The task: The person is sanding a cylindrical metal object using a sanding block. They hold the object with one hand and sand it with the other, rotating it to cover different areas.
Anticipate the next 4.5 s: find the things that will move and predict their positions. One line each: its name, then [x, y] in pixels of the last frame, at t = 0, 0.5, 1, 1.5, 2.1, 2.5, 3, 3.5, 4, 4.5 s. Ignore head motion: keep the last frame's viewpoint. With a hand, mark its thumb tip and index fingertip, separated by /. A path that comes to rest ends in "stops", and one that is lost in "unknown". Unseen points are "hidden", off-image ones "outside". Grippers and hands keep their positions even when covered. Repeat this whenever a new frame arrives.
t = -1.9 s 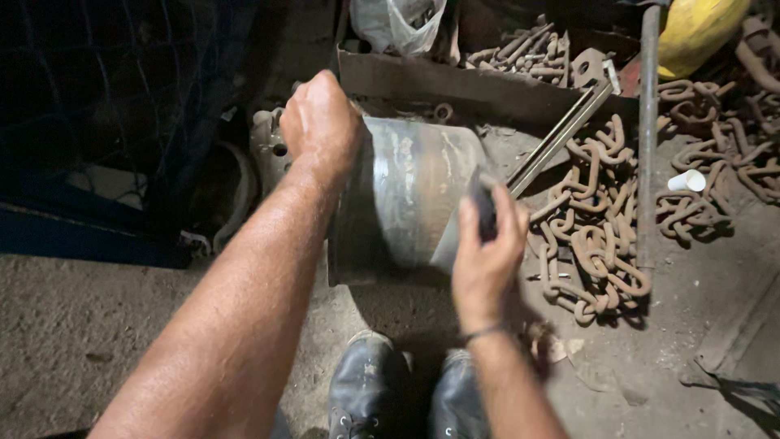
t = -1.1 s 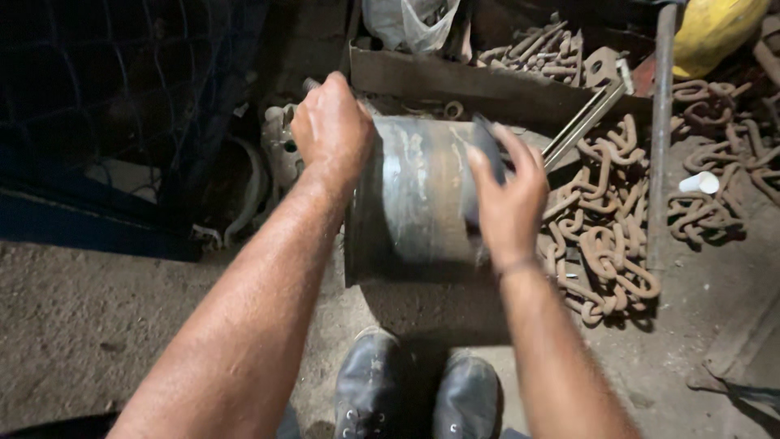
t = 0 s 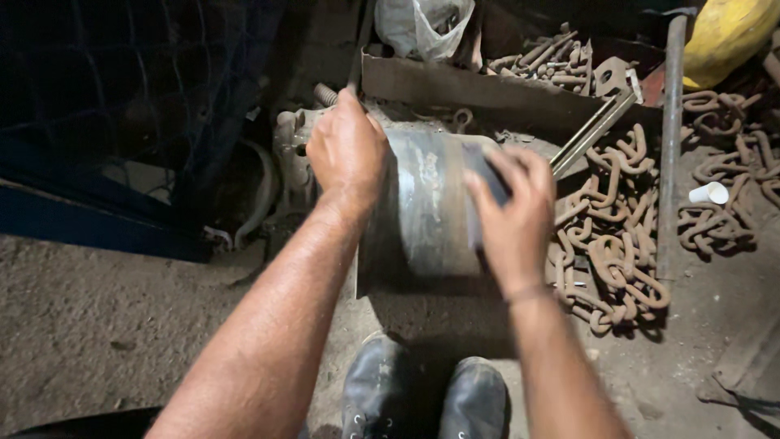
rusty metal cylinder: [436, 210] [435, 207] [432, 212] [434, 205] [436, 215] [438, 219] [438, 220] [438, 219] [438, 228] [434, 226]
dark sandpaper piece: [487, 198] [461, 224] [455, 227] [455, 197] [444, 234] [450, 170] [451, 151] [465, 160] [464, 184] [443, 188]
left hand: [359, 108]/[352, 103] [362, 110]/[354, 100] [359, 115]/[354, 111] [360, 109]/[355, 103] [364, 119]/[355, 117] [364, 122]/[348, 116] [368, 130]/[354, 130] [369, 138]/[347, 131] [366, 142]/[336, 121] [363, 143]/[337, 131]
right hand: [464, 180]/[485, 157] [426, 223]/[433, 197] [419, 222]/[425, 198] [415, 196]/[422, 173] [397, 233]/[408, 211] [401, 152]/[410, 141] [406, 136]/[417, 126] [424, 141]/[433, 135] [421, 162]/[428, 153] [399, 161]/[408, 150]

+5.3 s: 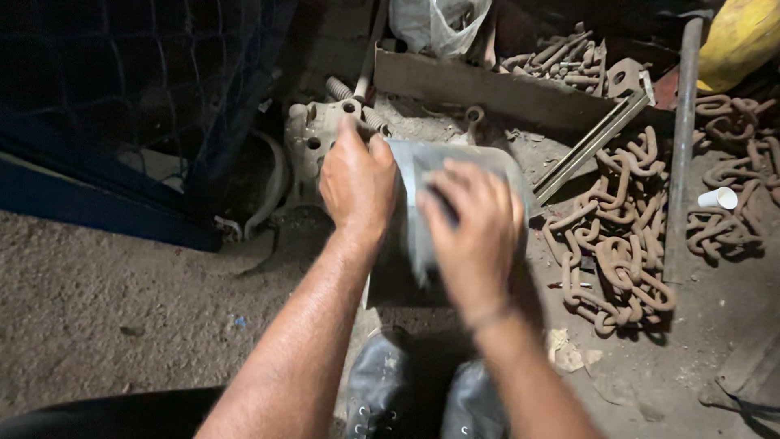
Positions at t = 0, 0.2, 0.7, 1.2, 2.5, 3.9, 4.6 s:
rusty metal cylinder: [448, 224] [450, 220] [452, 238] [442, 230] [430, 219] [422, 203] [415, 207]
dark sandpaper piece: [461, 217] [458, 213] [470, 209] [477, 195] [467, 197] [456, 156] [441, 204]
left hand: [378, 136]/[349, 119] [380, 135]/[348, 116] [385, 137]/[360, 118] [496, 187]/[481, 160] [502, 208]/[494, 166] [497, 147]/[473, 125] [481, 221]/[461, 168]
right hand: [417, 196]/[427, 181] [417, 187]/[429, 173] [438, 188]/[439, 174] [545, 170]/[540, 149] [487, 261]/[470, 249] [525, 204]/[496, 215] [520, 199]/[490, 209]

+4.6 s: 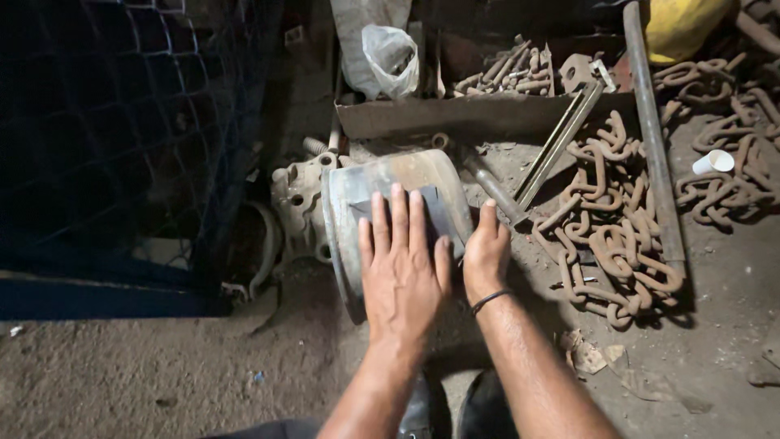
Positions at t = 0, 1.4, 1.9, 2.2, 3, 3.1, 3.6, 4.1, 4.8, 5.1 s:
rusty metal cylinder: [400, 229] [409, 221] [407, 220] [408, 217] [412, 216] [415, 218] [412, 222] [414, 209] [420, 198] [409, 197]
dark sandpaper piece: [402, 224] [375, 179] [369, 190] [390, 242] [370, 187] [371, 180] [378, 181] [383, 182] [397, 209] [381, 172]
left hand: [442, 230]/[412, 188] [422, 169]/[379, 151] [426, 182]/[382, 152] [441, 255]/[393, 205] [427, 178]/[381, 155] [421, 165]/[386, 159] [400, 160]/[379, 135] [346, 223]/[374, 239] [362, 215]/[390, 218] [347, 221]/[375, 224]
right hand: [492, 199]/[472, 214] [494, 189]/[480, 190] [496, 189]/[480, 190] [494, 185]/[478, 189] [497, 176]/[479, 185] [496, 175]/[478, 183] [370, 144]/[356, 128] [355, 169]/[345, 156] [365, 228]/[356, 206] [346, 173]/[341, 163]

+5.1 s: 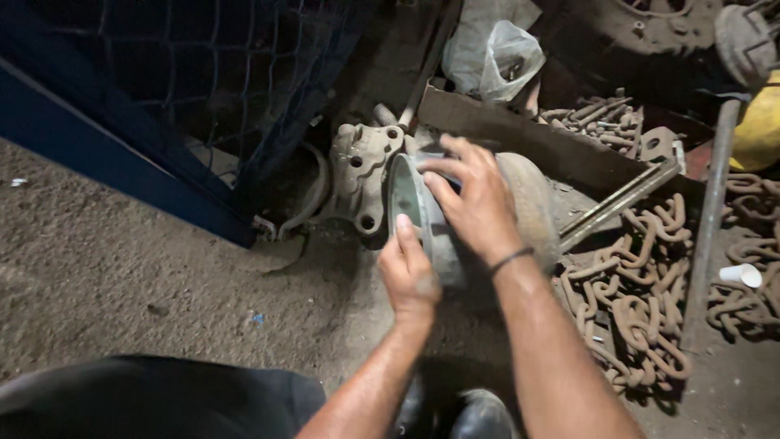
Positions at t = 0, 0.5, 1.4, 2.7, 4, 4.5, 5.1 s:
rusty metal cylinder: [473, 222] [475, 225] [478, 230] [481, 231] [484, 218] stops
dark sandpaper piece: [463, 188] [477, 240] [465, 237] [471, 242] [477, 257] [479, 213] [467, 217]
left hand: [404, 219]/[423, 232] [409, 204]/[420, 220] [420, 200]/[421, 227] [416, 180]/[424, 192] [414, 154]/[410, 150] [411, 146]/[404, 143] [407, 148]/[409, 145]
right hand: [429, 174]/[426, 162] [440, 248]/[444, 220] [438, 231]/[449, 188] [436, 236]/[448, 200] [437, 235]/[451, 200] [440, 203]/[447, 175] [433, 205]/[438, 180]

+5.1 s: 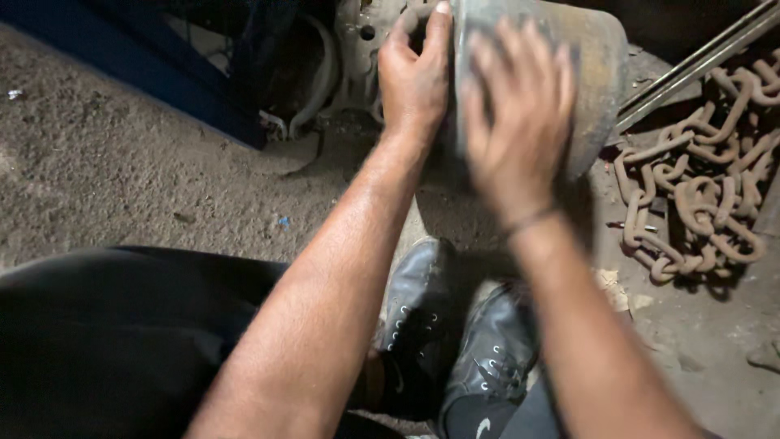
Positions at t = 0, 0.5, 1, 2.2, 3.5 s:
rusty metal cylinder: [536, 93] [531, 96] [531, 96] [529, 109] [532, 109]
dark sandpaper piece: [517, 88] [516, 49] [514, 51] [512, 81] [509, 112]
left hand: [441, 6]/[444, 7] [447, 12]/[450, 15] [447, 16]/[451, 17] [406, 24]/[441, 44] [396, 30]/[449, 58]
right hand: [475, 75]/[481, 44] [468, 38]/[470, 13] [471, 29]/[477, 4] [464, 66]/[466, 36] [465, 103]/[473, 74]

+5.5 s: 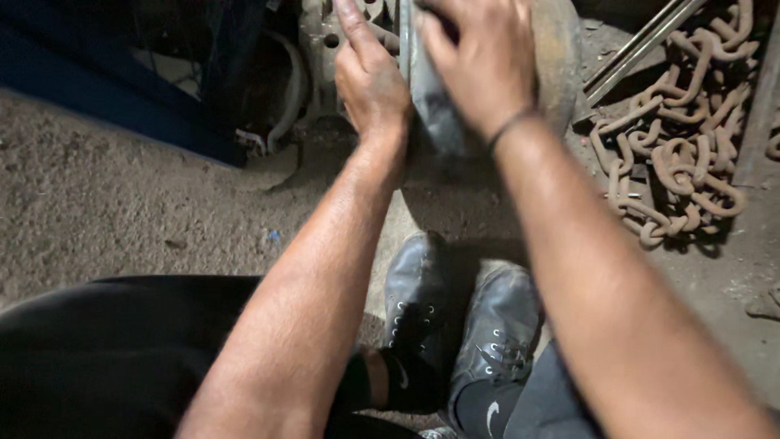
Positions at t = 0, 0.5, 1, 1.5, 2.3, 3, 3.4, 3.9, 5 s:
rusty metal cylinder: [490, 71] [489, 83] [489, 83] [486, 86] [484, 93] [486, 93] [480, 103] [490, 103] [491, 100]
dark sandpaper piece: [470, 37] [464, 40] [457, 32] [476, 53] [501, 72] [501, 111] [500, 54] [501, 31] [496, 41]
left hand: [344, 5]/[396, 47] [343, 5]/[398, 49] [347, 14]/[395, 62] [355, 24]/[400, 82] [372, 17]/[392, 55] [386, 30]/[393, 60] [409, 33]/[397, 62] [414, 32]/[406, 67] [414, 35]/[407, 72]
right hand: [425, 23]/[438, 4] outside [415, 10]/outside [427, 23]/[435, 6] [457, 51]/[467, 27] [455, 106]/[470, 79] [459, 31]/[470, 21] [457, 1]/outside [452, 11]/outside

